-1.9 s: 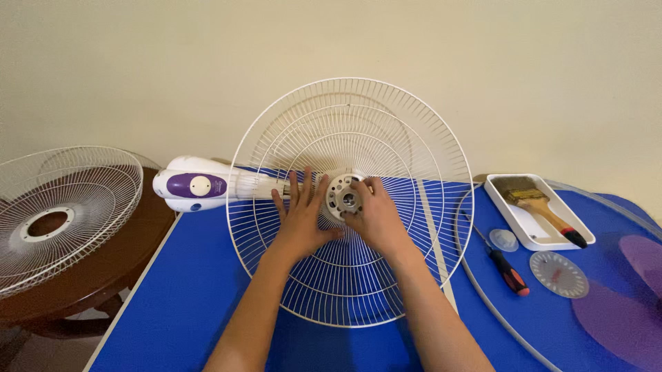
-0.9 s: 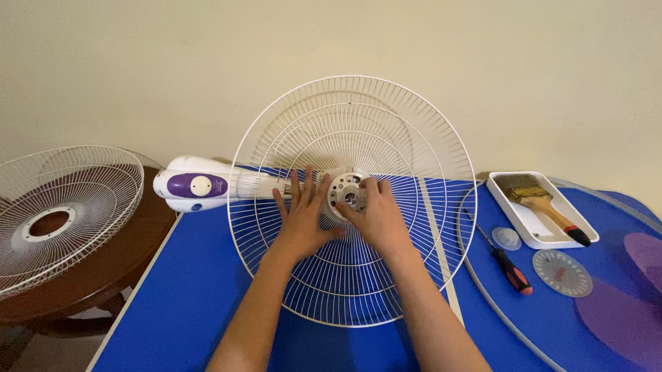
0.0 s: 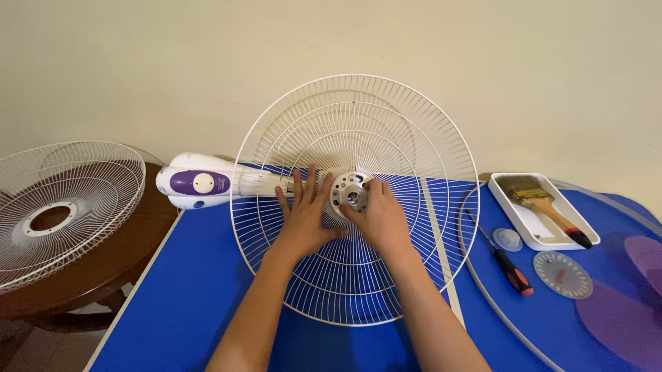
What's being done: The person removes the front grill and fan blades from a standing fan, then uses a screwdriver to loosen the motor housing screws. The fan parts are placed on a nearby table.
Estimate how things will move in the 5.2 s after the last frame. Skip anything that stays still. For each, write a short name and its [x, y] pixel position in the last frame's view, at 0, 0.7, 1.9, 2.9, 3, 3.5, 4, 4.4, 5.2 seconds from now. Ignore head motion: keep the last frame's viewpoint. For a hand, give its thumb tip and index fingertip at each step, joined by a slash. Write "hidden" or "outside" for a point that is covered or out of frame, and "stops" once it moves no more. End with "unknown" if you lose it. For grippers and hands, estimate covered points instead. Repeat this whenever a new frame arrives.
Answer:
white wire rear grill with slotted hub: [353, 198] [355, 199] [364, 213] [358, 212] stops
white star-shaped lock nut: [354, 197] [355, 197] [373, 253] [406, 250] [434, 242] [556, 263] [528, 266] stops
round grey logo disc: [563, 275] [563, 275] [563, 275] [563, 275] [563, 275] [563, 275] [565, 273] [567, 271] [589, 282]
left hand: [348, 238]/[331, 174] [349, 237]/[332, 174] [353, 244]/[333, 182] [353, 243]/[355, 198] [355, 243]/[363, 203] [436, 277]/[438, 237] [464, 318]/[461, 273] [456, 307]/[461, 271] [454, 311]/[459, 273]
right hand: [342, 208]/[366, 187] [345, 212]/[362, 180] [364, 213]/[365, 184] [410, 262]/[409, 241] [444, 252]/[443, 236] [570, 261]/[578, 263] [539, 261]/[544, 267] [551, 279]/[555, 277] [575, 296]/[575, 292]

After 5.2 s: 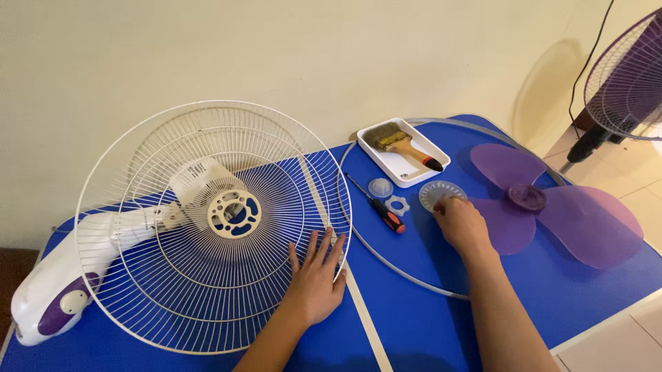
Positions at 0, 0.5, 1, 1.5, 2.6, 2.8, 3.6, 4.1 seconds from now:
white wire rear grill with slotted hub: [222, 219] [224, 215] [238, 215] [217, 211] outside outside outside outside
left hand: [344, 272]/[341, 236] [335, 256]/[328, 241] [260, 261]/[250, 234] [117, 293]/[78, 277] outside outside outside outside
right hand: [437, 213]/[438, 209] [339, 206]/[342, 210] [341, 205]/[333, 213] [329, 211]/[320, 217] outside outside outside outside

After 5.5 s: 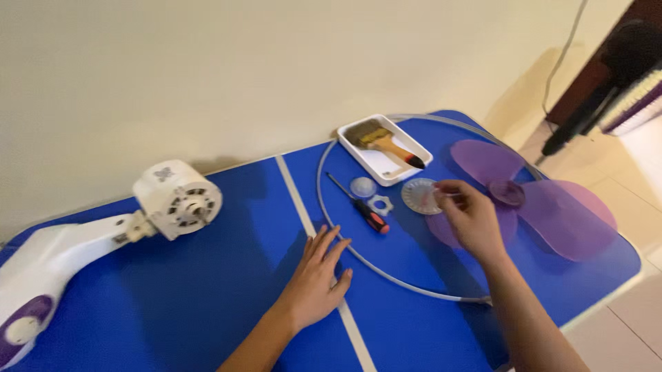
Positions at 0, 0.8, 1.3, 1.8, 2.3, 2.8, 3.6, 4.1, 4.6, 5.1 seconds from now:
purple three-blade propeller: [507, 193] [513, 187] [583, 174] [564, 149] [377, 127] [196, 160] outside outside outside outside
left hand: [349, 273]/[348, 242] [424, 258]/[421, 240] [425, 258]/[422, 241] [416, 243]/[408, 214] [308, 211]/[300, 190] [121, 258]/[128, 237] outside outside outside outside
right hand: [440, 198]/[437, 190] [515, 218]/[513, 222] [571, 207]/[565, 208] [554, 191]/[543, 191] [398, 179]/[388, 175] [238, 213]/[236, 196] outside outside [63, 350]/[49, 356] [83, 333]/[71, 341]

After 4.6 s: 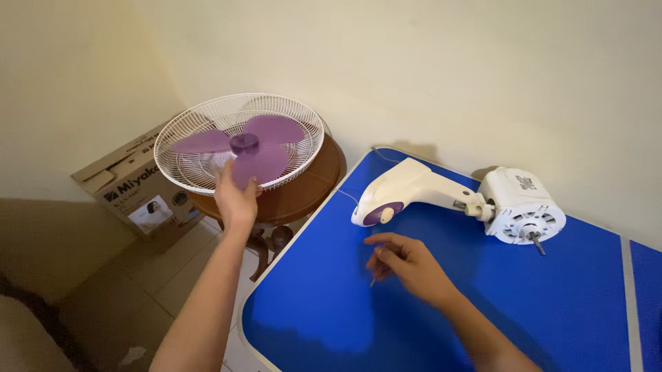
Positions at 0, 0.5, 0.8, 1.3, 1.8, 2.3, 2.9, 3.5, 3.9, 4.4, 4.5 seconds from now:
white fan body with motor: [451, 193] [451, 193] [451, 193] [442, 183] [449, 187] [484, 222] [473, 209] [487, 216] stops
black and red screwdriver: outside outside outside outside outside outside outside outside outside [634, 334] [631, 332]
left hand: [253, 179]/[227, 155] [294, 184]/[278, 172] [364, 193]/[352, 172] [381, 200]/[360, 184] [369, 203]/[368, 189] [390, 227]/[387, 208] [383, 219]/[354, 186] [520, 262]/[522, 225] [543, 271]/[538, 233] [533, 276]/[544, 240] [527, 271]/[535, 232]
right hand: [379, 250]/[367, 245] [391, 249]/[379, 246] [452, 228]/[441, 222] [557, 205]/[573, 197] [560, 216]/[554, 213] [616, 279]/[607, 270] [587, 249]/[578, 235] outside outside [636, 348]/[642, 350] [628, 346]/[637, 348]

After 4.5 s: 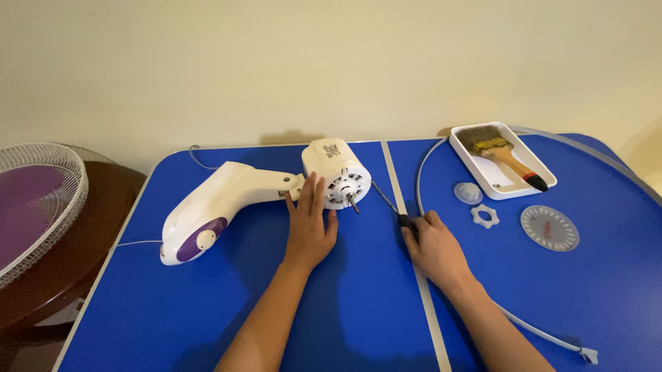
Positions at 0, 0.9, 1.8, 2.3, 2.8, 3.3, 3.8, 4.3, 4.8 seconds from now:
right hand: [405, 229]/[412, 227] [341, 201]/[360, 202] [339, 197]/[356, 202] [340, 195]/[353, 203] [343, 195]/[345, 207] [343, 203]/[356, 199] [342, 204]/[356, 189] stops

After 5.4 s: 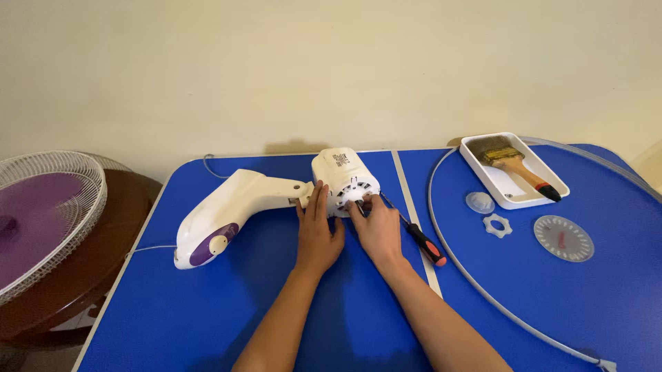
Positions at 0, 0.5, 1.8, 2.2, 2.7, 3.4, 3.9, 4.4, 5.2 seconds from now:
white fan body with motor: [277, 194] [277, 194] [277, 194] [277, 194] [269, 194] [265, 208] stops
black and red screwdriver: [418, 236] [418, 236] [401, 224] [398, 229] [398, 227] [398, 225] [396, 225] stops
left hand: [339, 220]/[324, 186] [342, 223]/[322, 186] [343, 225]/[349, 196] [324, 206]/[308, 182] [316, 209]/[299, 185] [318, 211]/[301, 195] stops
right hand: [350, 202]/[363, 200] [347, 204]/[364, 200] [407, 237]/[409, 227] [406, 241]/[408, 233] [406, 240]/[408, 228] [405, 236]/[407, 225] [406, 233]/[402, 231] [407, 231]/[402, 248] [409, 231]/[384, 237]

